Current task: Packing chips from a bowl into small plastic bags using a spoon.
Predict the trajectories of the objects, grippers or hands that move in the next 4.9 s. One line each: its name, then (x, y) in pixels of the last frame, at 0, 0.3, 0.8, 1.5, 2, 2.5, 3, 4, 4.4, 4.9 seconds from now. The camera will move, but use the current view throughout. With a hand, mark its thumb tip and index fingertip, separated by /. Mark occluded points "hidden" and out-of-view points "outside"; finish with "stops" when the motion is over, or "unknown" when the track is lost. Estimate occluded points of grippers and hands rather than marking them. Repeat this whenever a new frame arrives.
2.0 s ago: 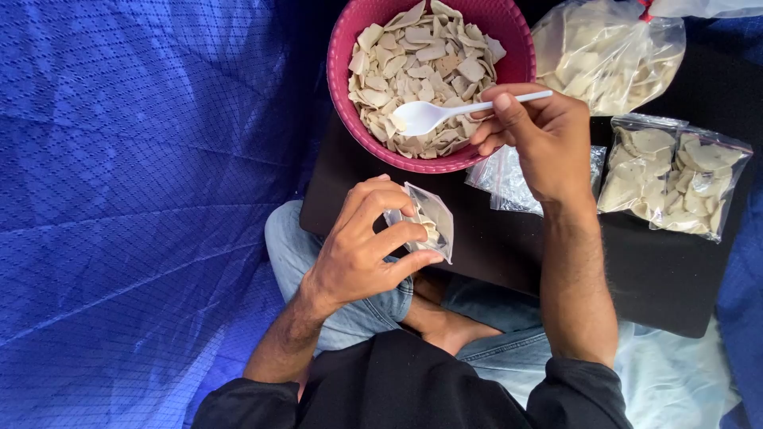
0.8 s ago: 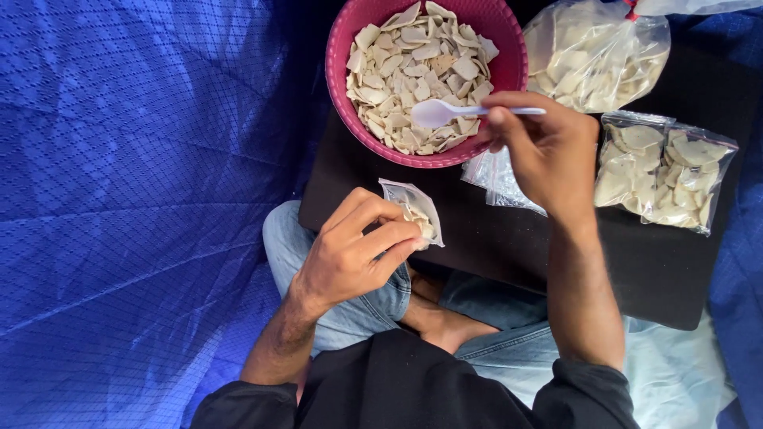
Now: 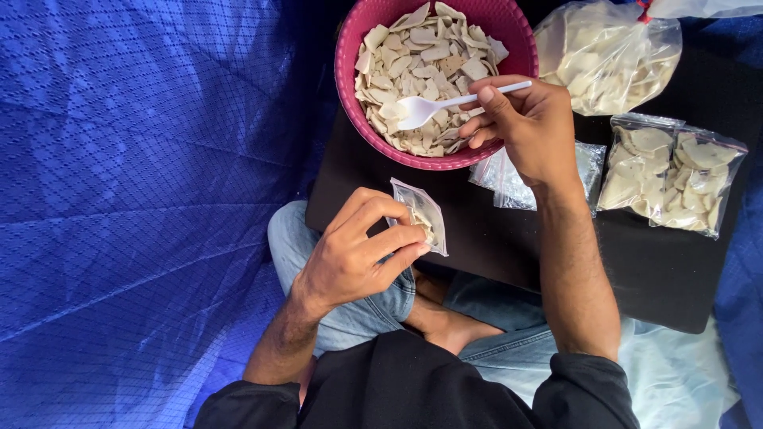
white plastic spoon: (453, 102) (463, 99) (533, 191) (464, 118) (461, 117) (530, 191) (469, 108) (470, 127) (533, 160) (475, 105)
small clear zip bag partly filled with chips: (418, 219) (419, 216) (425, 214) (418, 214) (420, 212) (420, 207) (420, 211) (421, 206) (425, 202) (429, 205)
left hand: (421, 243)/(421, 237) (424, 242)/(423, 234) (441, 244)/(419, 208) (445, 246)/(431, 245) (441, 241)/(435, 242) (449, 237)/(430, 234) (448, 246)/(429, 244) (441, 240)/(426, 241) (445, 236)/(434, 235) (443, 239)/(434, 239)
right hand: (484, 90)/(475, 90) (504, 86)/(491, 85) (580, 195)/(579, 187) (490, 112)/(476, 110) (506, 107)/(493, 107) (570, 195)/(570, 186) (483, 102)/(470, 104) (511, 115)/(497, 115) (587, 161)/(575, 156) (496, 101)/(482, 97)

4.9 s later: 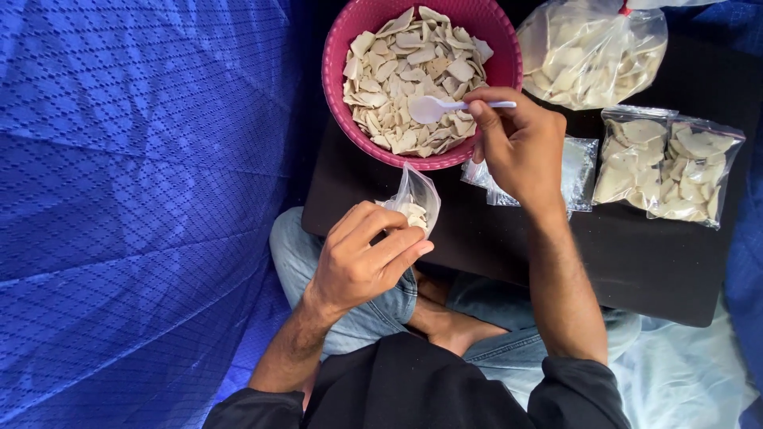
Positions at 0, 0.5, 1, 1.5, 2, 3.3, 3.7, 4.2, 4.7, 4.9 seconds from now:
white plastic spoon: (457, 106) (443, 119) (438, 119) (516, 147) (574, 201) (580, 217) (581, 220) (569, 227) (560, 227) (561, 232)
small clear zip bag partly filled with chips: (414, 205) (414, 208) (414, 206) (415, 206) (467, 239) (520, 222) (526, 225) (518, 235) (507, 238) (504, 238)
left hand: (428, 238)/(421, 238) (431, 245)/(423, 241) (431, 245)/(423, 239) (432, 245)/(429, 233) (457, 280)/(438, 279) (521, 255)/(519, 201) (516, 246)/(519, 216) (512, 241)/(509, 218) (509, 252)/(509, 225) (507, 246)/(510, 218)
right hand: (477, 101)/(463, 97) (464, 111)/(451, 110) (466, 113)/(455, 111) (569, 145)/(556, 138) (561, 200)/(541, 189) (525, 244)/(551, 227) (533, 241)/(555, 231) (534, 242)/(547, 235) (516, 242)/(531, 238) (520, 246)/(535, 236)

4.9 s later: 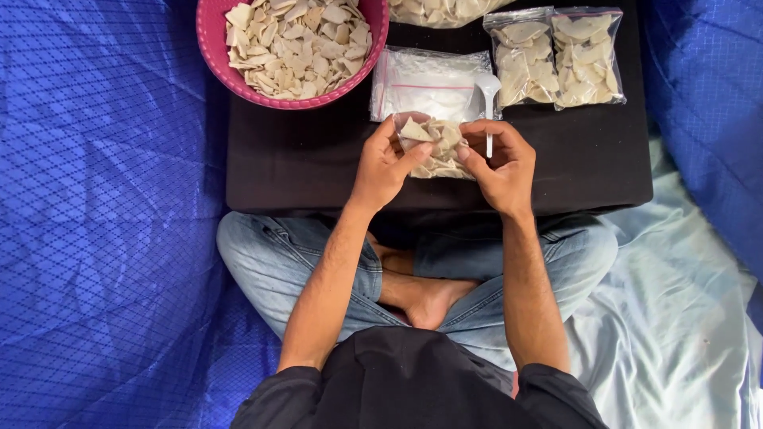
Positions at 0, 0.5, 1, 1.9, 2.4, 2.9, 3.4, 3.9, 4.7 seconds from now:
white plastic spoon: (489, 113) (487, 136) (487, 139) (480, 114) (487, 132) (493, 131) (495, 126) (496, 117) (478, 120)
small clear zip bag partly filled with chips: (434, 143) (439, 140) (432, 139) (440, 133) (452, 130) (457, 131) (444, 132) (435, 122) (432, 137)
left hand: (434, 147)/(428, 119) (444, 171)/(432, 110) (445, 176)/(433, 124) (449, 164)/(438, 118) (441, 166)/(430, 129) (425, 149)/(411, 110) (426, 163)/(409, 126) (403, 124)/(408, 102) (431, 164)/(418, 119)
right hand: (455, 146)/(467, 130) (459, 147)/(469, 143) (451, 156)/(469, 142) (456, 146)/(469, 141) (454, 151)/(469, 141) (453, 148)/(474, 130) (470, 142)/(480, 134) (475, 135)/(477, 132) (458, 156)/(470, 145)

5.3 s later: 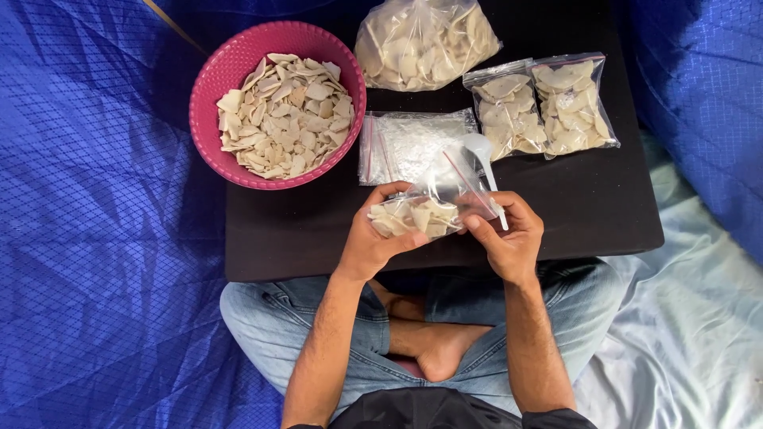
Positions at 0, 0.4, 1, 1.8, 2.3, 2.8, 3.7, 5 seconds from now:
white plastic spoon: (491, 179) (498, 177) (498, 175) (499, 182) (507, 179) (505, 178) (513, 178) (209, 120)
small clear zip bag partly filled with chips: (428, 209) (418, 207) (426, 217) (442, 210) (439, 204) (439, 206) (443, 204) (250, 232)
left hand: (427, 241)/(410, 188) (424, 232)/(410, 198) (424, 236)/(416, 209) (402, 215)/(398, 192) (404, 206)/(394, 176) (407, 210)/(389, 173) (416, 211)/(383, 164) (235, 213)/(218, 204)
right hand: (463, 215)/(474, 202) (478, 214)/(480, 210) (489, 206)/(487, 202) (476, 209)/(493, 205) (479, 211)/(498, 207) (478, 210)/(497, 205) (493, 203)/(511, 201) (219, 108)/(211, 102)

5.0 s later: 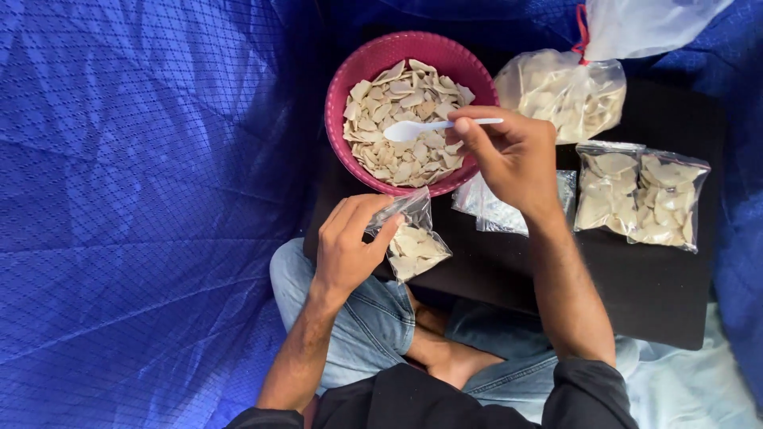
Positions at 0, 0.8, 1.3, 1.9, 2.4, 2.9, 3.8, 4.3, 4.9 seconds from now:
white plastic spoon: (439, 125) (410, 119) (409, 120) (427, 127) (470, 140) (410, 99) (411, 99) (458, 139) (447, 162)
small clear zip bag partly filled with chips: (412, 238) (394, 228) (391, 227) (392, 225) (400, 224) (394, 222) (397, 223) (402, 221) (428, 223)
left hand: (401, 214)/(393, 199) (385, 216)/(385, 214) (395, 217)/(390, 202) (393, 210)/(390, 211) (406, 216)/(397, 214) (387, 220)/(404, 221) (388, 224)/(403, 217) (396, 211)/(393, 215) (424, 219)/(414, 239)
right hand: (459, 122)/(452, 111) (434, 108)/(423, 112) (436, 106)/(427, 110) (464, 106)/(453, 111) (506, 134)/(494, 128) (424, 93)/(423, 93) (435, 91)/(428, 90) (501, 127)/(487, 124) (436, 241)/(435, 196)

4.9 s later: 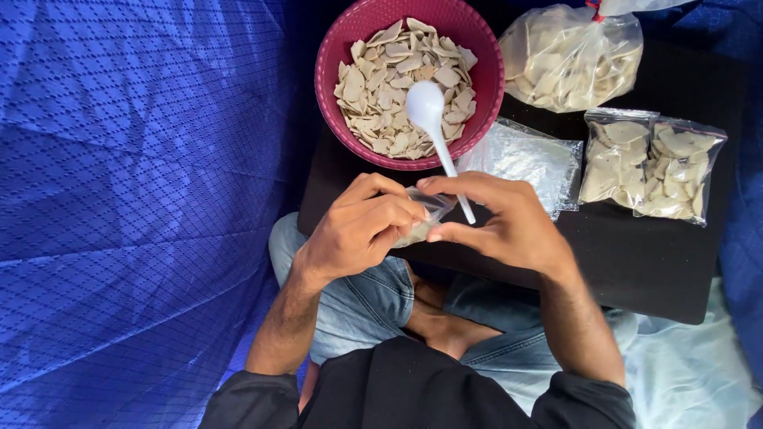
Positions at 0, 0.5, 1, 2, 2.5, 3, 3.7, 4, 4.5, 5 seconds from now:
white plastic spoon: (442, 150) (476, 164) (534, 142) (538, 153) (540, 147) (542, 140) (517, 135) (492, 135) (506, 128) (433, 86)
small clear zip bag partly filled with chips: (421, 216) (435, 216) (456, 211) (449, 240) (443, 233) (452, 235) (448, 222) (439, 228) (427, 220) (412, 220)
left hand: (417, 212)/(405, 233) (444, 265)/(412, 183) (443, 239)/(447, 204) (440, 274)/(443, 235) (442, 256)/(443, 223) (449, 274)/(449, 227) (445, 228)/(415, 175) (429, 219)/(432, 214) (413, 223)/(426, 225) (402, 232)/(405, 220)
right hand: (429, 234)/(429, 186) (460, 214)/(474, 200) (493, 197)/(515, 168) (502, 215)/(508, 186) (502, 210)/(506, 176) (499, 205)/(502, 179) (482, 197)/(480, 175) (463, 203)/(461, 178) (486, 165)/(474, 141) (451, 72)/(446, 75)

